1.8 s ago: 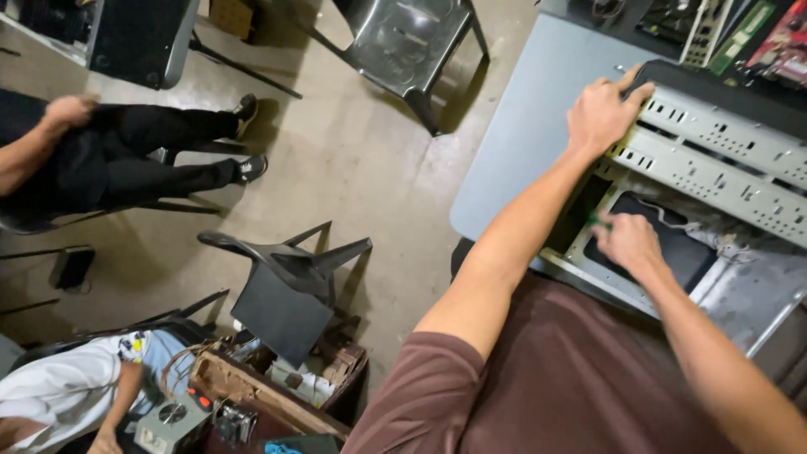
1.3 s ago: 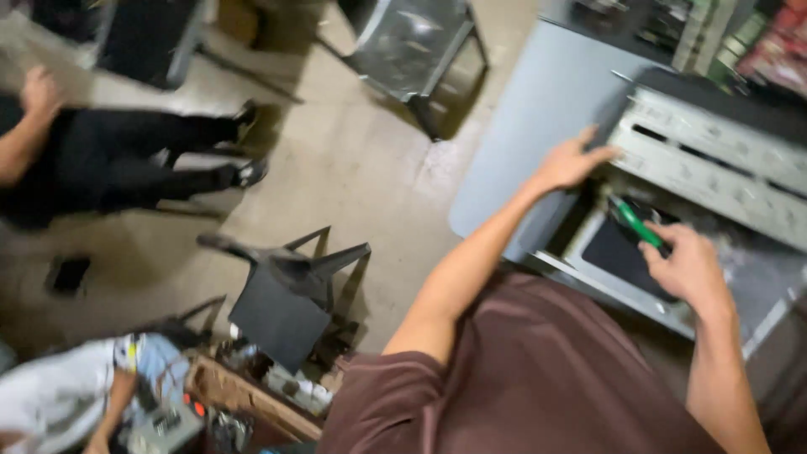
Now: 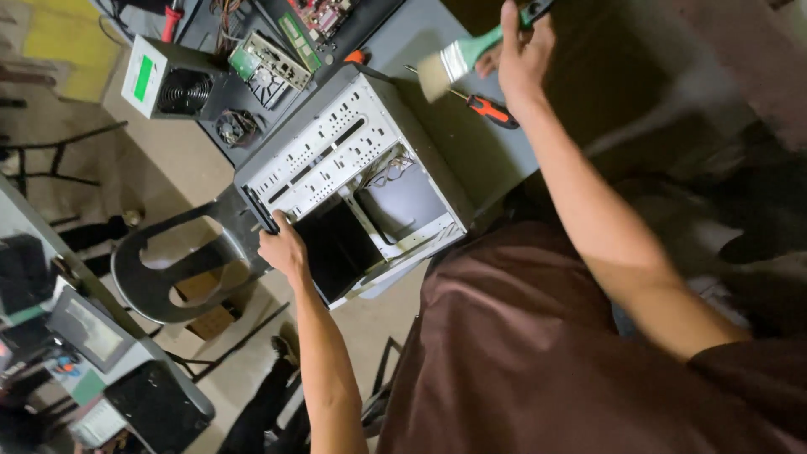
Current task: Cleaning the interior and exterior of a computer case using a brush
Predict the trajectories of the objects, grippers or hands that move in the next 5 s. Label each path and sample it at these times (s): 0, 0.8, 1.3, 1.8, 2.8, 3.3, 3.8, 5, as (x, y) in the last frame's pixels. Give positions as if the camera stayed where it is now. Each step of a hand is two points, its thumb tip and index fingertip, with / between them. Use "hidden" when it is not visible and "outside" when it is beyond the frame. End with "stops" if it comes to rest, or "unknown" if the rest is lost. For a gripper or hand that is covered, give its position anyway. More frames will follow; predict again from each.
open metal computer case: (353, 187) (353, 210) (332, 230) (334, 211) (319, 205) (324, 212) (323, 208) (314, 217)
green-handled paintbrush: (473, 50) (446, 166) (317, 139) (353, 151) (421, 174) (430, 156) (438, 155) (363, 99)
left hand: (272, 212)/(282, 232) (284, 255)/(297, 283) (314, 310)/(343, 323) (327, 312)/(346, 318) (373, 178)/(402, 190) (377, 182)/(409, 198) (378, 180)/(409, 194) (374, 168)/(388, 197)
right hand: (507, 5)/(508, 18) (400, 137)/(415, 143) (312, 150)/(295, 125) unknown

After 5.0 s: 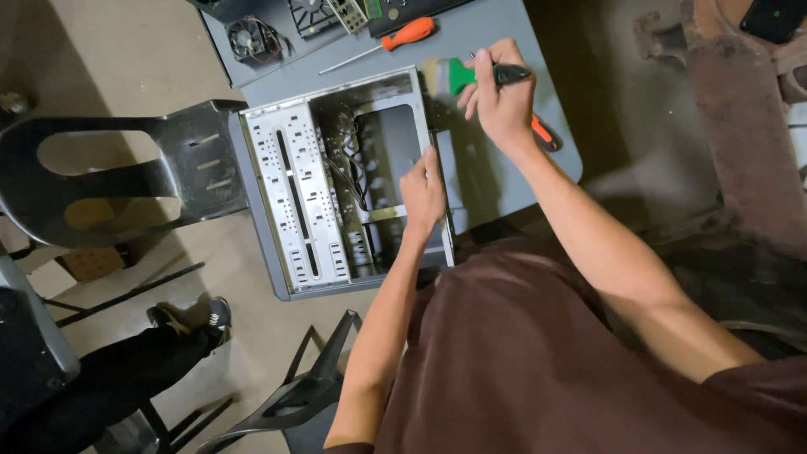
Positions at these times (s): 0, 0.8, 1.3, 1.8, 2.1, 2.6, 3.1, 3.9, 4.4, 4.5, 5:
green-handled paintbrush: (463, 76) (469, 102) (465, 114) (455, 141) (481, 78) (458, 97) (455, 85) (453, 121) (457, 174) (458, 168) (453, 164)
left hand: (429, 151)/(428, 186) (429, 149)/(426, 184) (424, 79)/(427, 97) (424, 81)/(425, 96) (416, 88)/(424, 101) (411, 85)/(428, 102) (411, 85)/(434, 114) (411, 86)/(424, 123) stops
right hand: (481, 53)/(478, 69) (468, 43)/(484, 61) (478, 107)/(473, 126) (471, 122)/(475, 153) (503, 61)/(502, 84) (487, 55)/(478, 74) (475, 50)/(471, 66) (453, 95)/(457, 114) (454, 150)/(462, 161) (454, 143)/(465, 159) (452, 149)/(458, 163)

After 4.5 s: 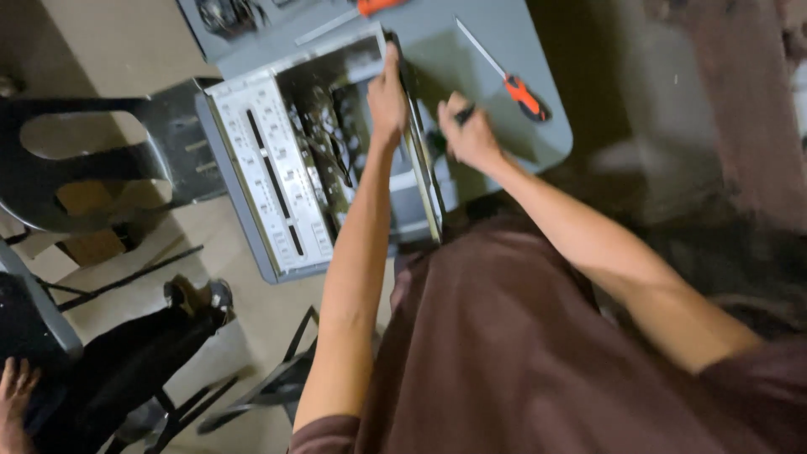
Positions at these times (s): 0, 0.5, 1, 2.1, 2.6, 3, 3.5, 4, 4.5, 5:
open metal computer case: (319, 154) (313, 143) (327, 159) (331, 152) (332, 153) (331, 153) (334, 151) (331, 150) (337, 156) (336, 157)
green-handled paintbrush: (443, 136) (437, 132) (440, 142) (479, 50) (474, 42) (467, 36) (461, 21) (337, 49) (366, 85) (355, 73)
left hand: (388, 49)/(404, 81) (389, 45)/(403, 85) (396, 45)/(407, 50) (408, 60)/(413, 69) (407, 60)/(421, 65) (402, 60)/(416, 65) (402, 61)/(402, 51) (263, 111)/(220, 105) (269, 116)/(228, 110) (269, 113)/(228, 108)
right hand: (438, 109)/(449, 127) (436, 116)/(443, 131) (442, 96)/(450, 115) (504, 20)/(510, 35) (485, 10)/(487, 23) outside/(504, 12) outside (342, 58)/(349, 47) (362, 81)/(367, 80) (356, 71)/(363, 67)

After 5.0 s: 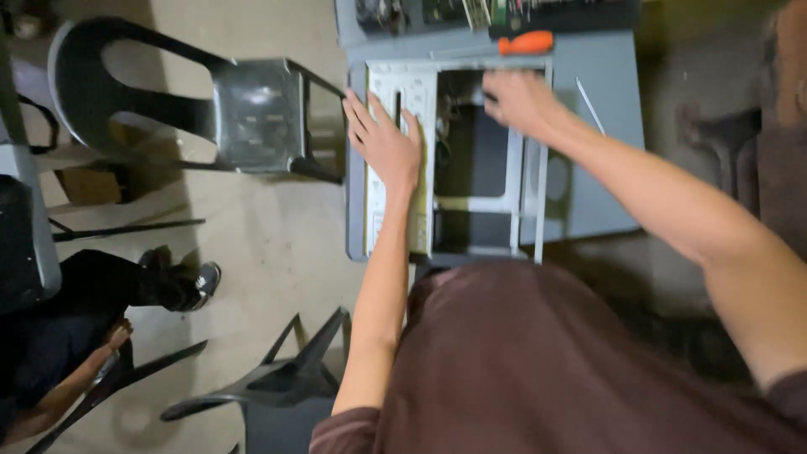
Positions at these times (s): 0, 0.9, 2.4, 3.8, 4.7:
green-handled paintbrush: (488, 95) (493, 73) (490, 87) (491, 151) (477, 128)
right hand: (491, 93)/(497, 92) (489, 91)/(499, 88) (484, 97)/(499, 92) (489, 147)/(484, 145) (476, 140)/(477, 143)

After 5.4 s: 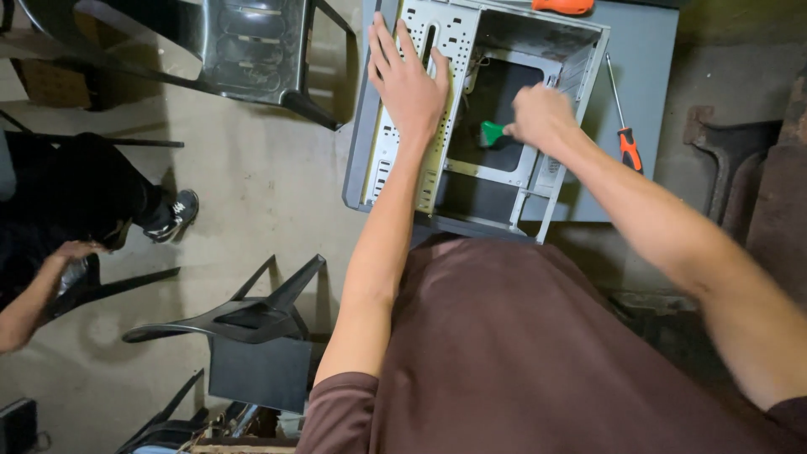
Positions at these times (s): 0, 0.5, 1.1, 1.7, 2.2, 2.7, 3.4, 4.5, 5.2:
green-handled paintbrush: (494, 131) (481, 119) (477, 115) (479, 112) (475, 120) (493, 102) (489, 127) (519, 143) (516, 106)
left hand: (432, 48)/(399, 20) (432, 47)/(398, 19) (430, 48)/(396, 19) (429, 49)/(396, 20) (428, 49)/(395, 20) (482, 125)/(478, 123) (467, 124)/(465, 123) (496, 100)/(492, 93) (477, 96)/(477, 109)
right hand: (499, 134)/(530, 132) (494, 122)/(497, 131) (495, 120)/(495, 129) (501, 107)/(494, 114) (494, 112)/(491, 112) (510, 97)/(507, 94) (503, 111)/(511, 119) (530, 131)/(534, 124) (510, 128)/(508, 131)

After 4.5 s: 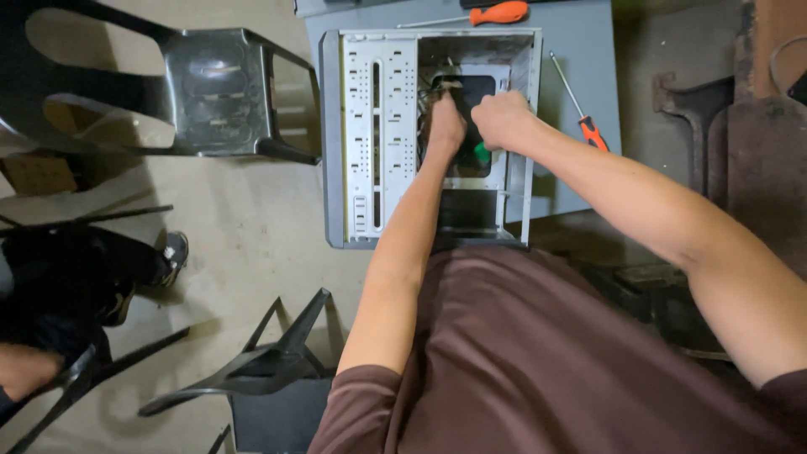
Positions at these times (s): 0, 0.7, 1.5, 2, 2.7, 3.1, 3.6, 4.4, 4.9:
green-handled paintbrush: (483, 150) (474, 114) (475, 115) (459, 108) (457, 85) (439, 70) (451, 88) (460, 121) (416, 61)
left hand: (454, 113)/(449, 106) (436, 110)/(439, 123) (433, 114)/(434, 125) (434, 112)/(430, 118) (437, 114)/(437, 118) (436, 104)/(441, 115) (358, 88)/(304, 82) (337, 100)/(311, 91) (326, 99)/(316, 106)
right hand: (491, 137)/(493, 129) (473, 137)/(472, 138) (470, 136)/(468, 144) (464, 133)/(463, 138) (448, 83)/(458, 78) (448, 75)/(463, 80) (446, 103)/(461, 111) (449, 105)/(458, 115) (415, 66)/(424, 81)

